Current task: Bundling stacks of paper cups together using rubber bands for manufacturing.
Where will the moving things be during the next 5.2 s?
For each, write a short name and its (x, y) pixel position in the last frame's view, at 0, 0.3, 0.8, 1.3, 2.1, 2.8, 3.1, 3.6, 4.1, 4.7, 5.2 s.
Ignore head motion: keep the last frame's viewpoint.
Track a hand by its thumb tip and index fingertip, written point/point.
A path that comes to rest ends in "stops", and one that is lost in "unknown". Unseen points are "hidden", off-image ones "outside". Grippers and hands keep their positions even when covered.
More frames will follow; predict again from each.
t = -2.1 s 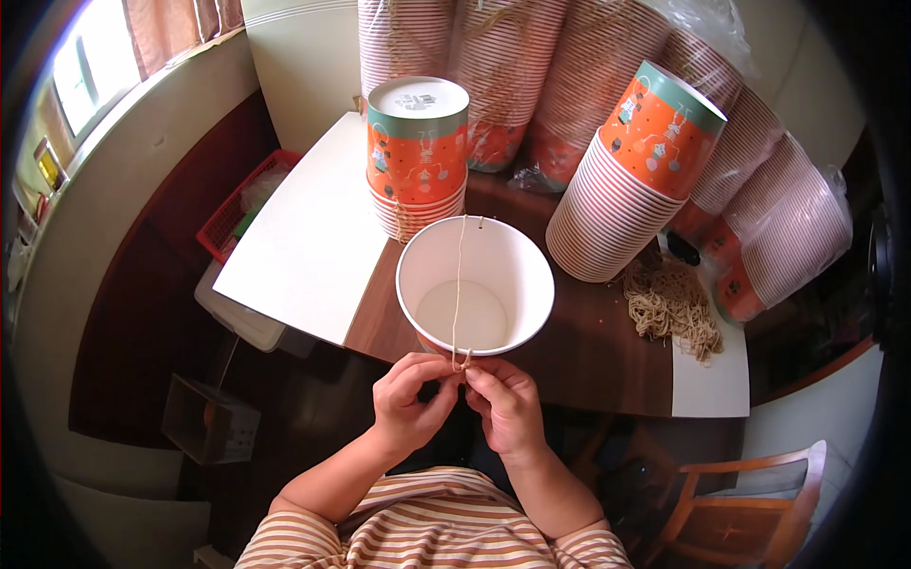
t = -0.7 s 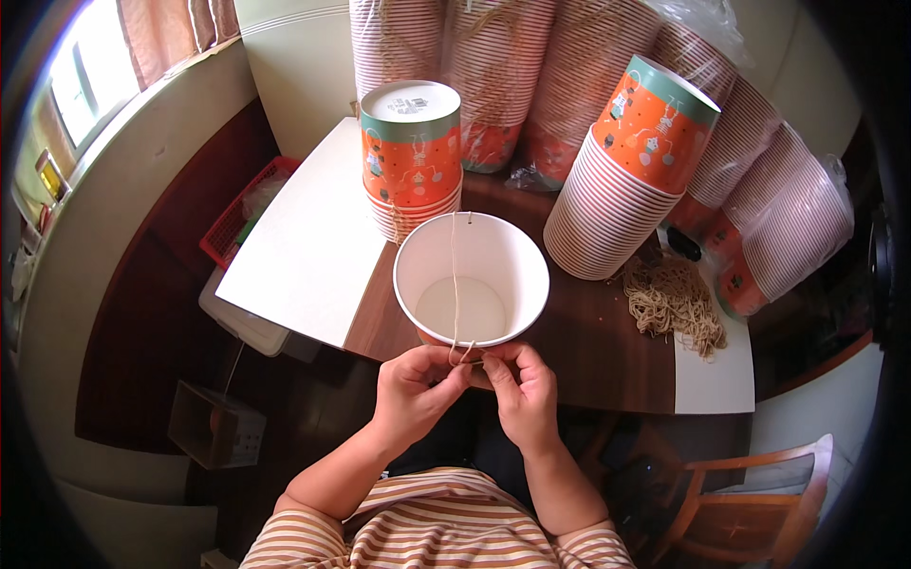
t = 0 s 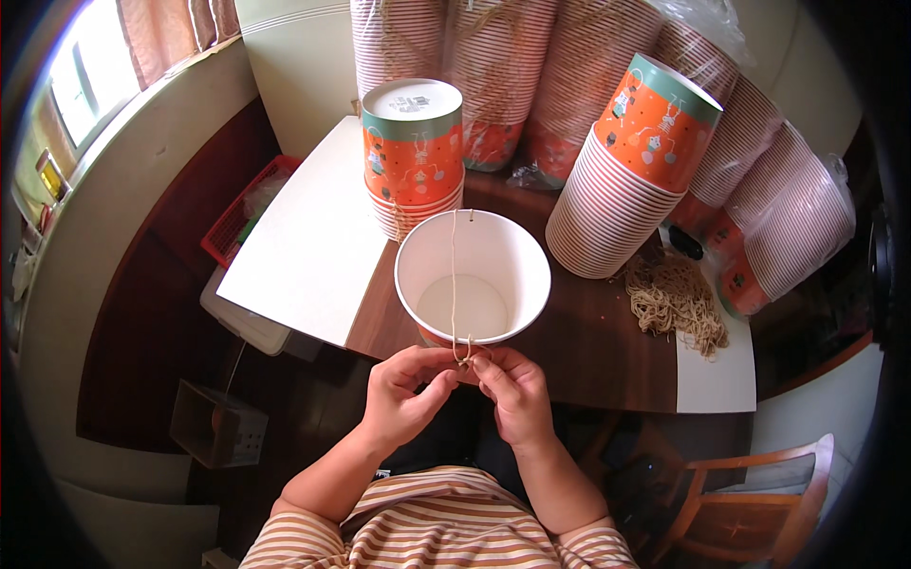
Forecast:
tan string handle: (454, 313) (455, 313) (455, 312) (460, 309) (457, 310) (457, 310) (458, 309) (459, 312) (450, 311) (398, 306) (393, 301)
left hand: (455, 372)/(458, 356) (455, 369)/(454, 359) (456, 365)/(452, 361) (468, 365)/(463, 358) (457, 360)/(460, 356) (457, 360)/(455, 356) (454, 366)/(451, 365) (448, 383)/(453, 374) (448, 386)/(458, 377) (423, 363)/(426, 347) (453, 369)/(460, 355)
right hand: (480, 358)/(472, 355) (477, 360)/(471, 358) (479, 360)/(477, 358) (480, 361)/(481, 362) (479, 362)/(474, 360) (479, 361)/(480, 359) (476, 358)/(476, 354) (467, 372)/(464, 363) (473, 365)/(467, 363) (480, 344)/(471, 347) (474, 358)/(469, 353)

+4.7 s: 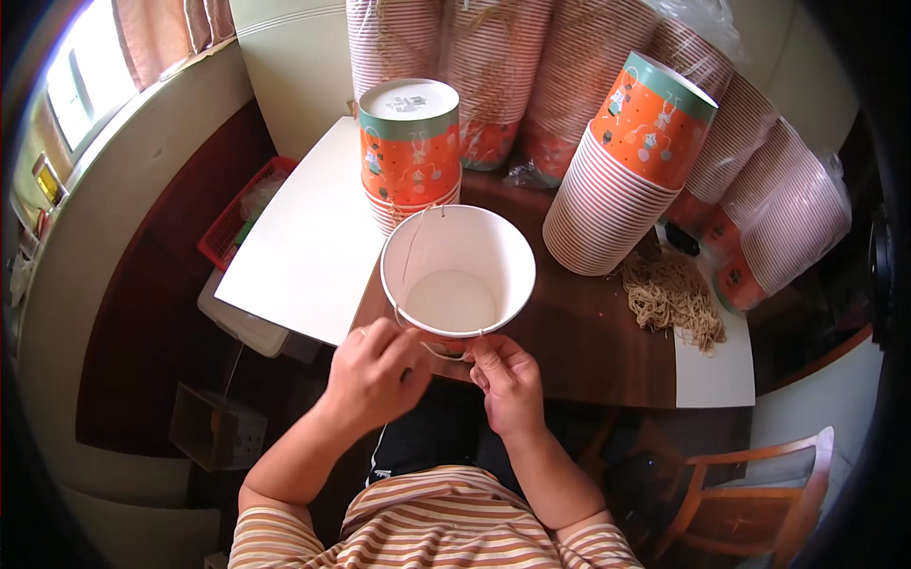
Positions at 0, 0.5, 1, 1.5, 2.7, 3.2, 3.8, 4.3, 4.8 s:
orange paper bucket: (457, 277) (459, 274) (473, 277) (473, 277) (463, 270) (466, 269) (474, 314) (519, 269) (513, 270)
tan string handle: (397, 304) (392, 300) (401, 298) (406, 298) (419, 302) (420, 286) (454, 289) (494, 290) (482, 337)
left hand: (423, 362)/(426, 346) (453, 367)/(460, 353) (454, 372)/(455, 368) (455, 377)/(456, 370) (455, 377)/(461, 371) (410, 280)/(378, 239) (414, 272)/(424, 231) (467, 340)/(467, 322) (454, 329)/(451, 306)
right hand: (479, 342)/(471, 345) (474, 356)/(468, 351) (463, 358)/(463, 352) (463, 350)/(463, 347) (470, 329)/(462, 338) (529, 332)/(526, 333) (560, 303)/(543, 300) (565, 326)/(573, 320) (541, 335)/(552, 326)

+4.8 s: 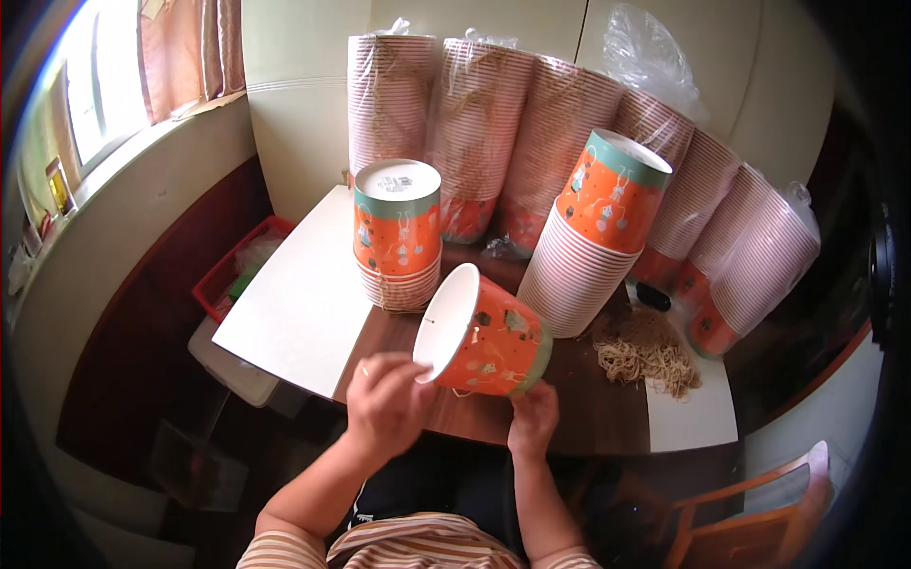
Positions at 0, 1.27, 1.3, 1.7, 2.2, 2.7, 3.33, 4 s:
orange paper bucket: (483, 333) (477, 330) (475, 332) (506, 341) (502, 352) (504, 348) (511, 340) (508, 338)
tan string handle: (455, 390) (491, 331) (497, 326) (452, 341) (463, 373) (459, 370) (459, 355) (449, 354)
left hand: (431, 383)/(429, 363) (473, 363)/(476, 351) (469, 359)/(477, 346) (438, 337)/(456, 323) (444, 372)/(450, 361) (442, 372)/(444, 360) (456, 360)/(448, 351) (448, 359)/(443, 357)
right hand: (513, 392)/(523, 384) (519, 387)/(525, 385) (527, 385)/(529, 384) (537, 380)/(517, 366) (535, 388)/(518, 377) (535, 387)/(516, 375) (538, 382)/(519, 371) (543, 384)/(521, 371)

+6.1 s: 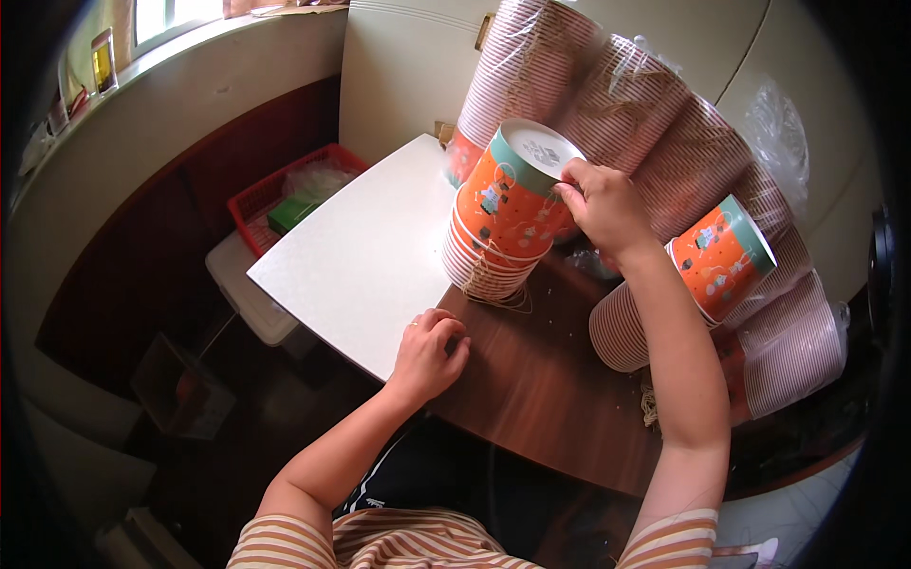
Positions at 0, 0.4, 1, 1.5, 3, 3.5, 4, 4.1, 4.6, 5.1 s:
right hand: (558, 186)/(569, 180) (553, 189)/(565, 185) (550, 196)/(561, 189) (547, 196)/(557, 190) (543, 292)/(545, 282) (559, 284)/(557, 270) (535, 299)/(546, 279) (527, 298)/(542, 271) (527, 294)/(537, 266) (536, 278)/(543, 248)

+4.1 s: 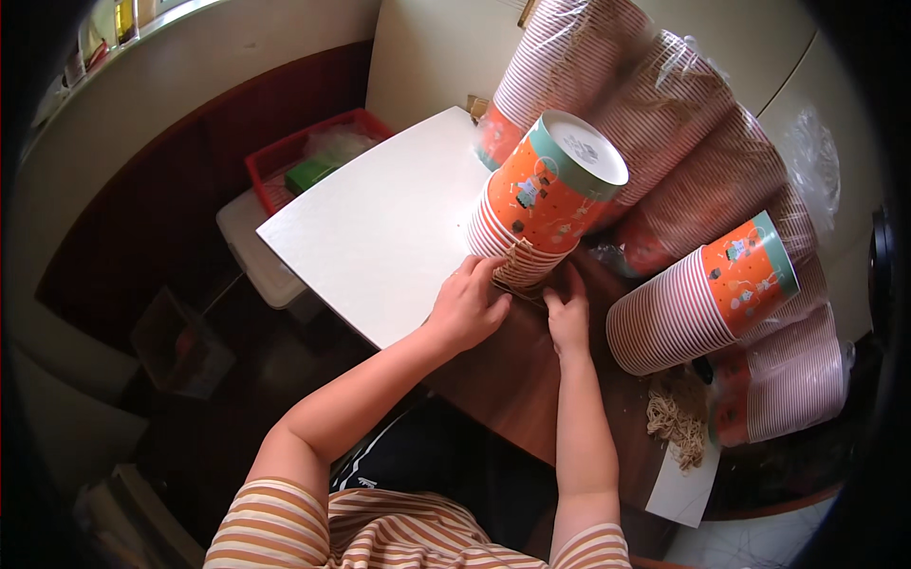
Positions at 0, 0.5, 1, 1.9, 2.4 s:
left hand: (503, 298)/(499, 263) (504, 295)/(496, 254) (500, 298)/(501, 255) (504, 250)/(480, 186) (508, 260)/(478, 191)
right hand: (548, 286)/(566, 261) (548, 282)/(562, 254) (561, 267)/(570, 237) (545, 264)/(566, 233) (538, 260)/(564, 232)

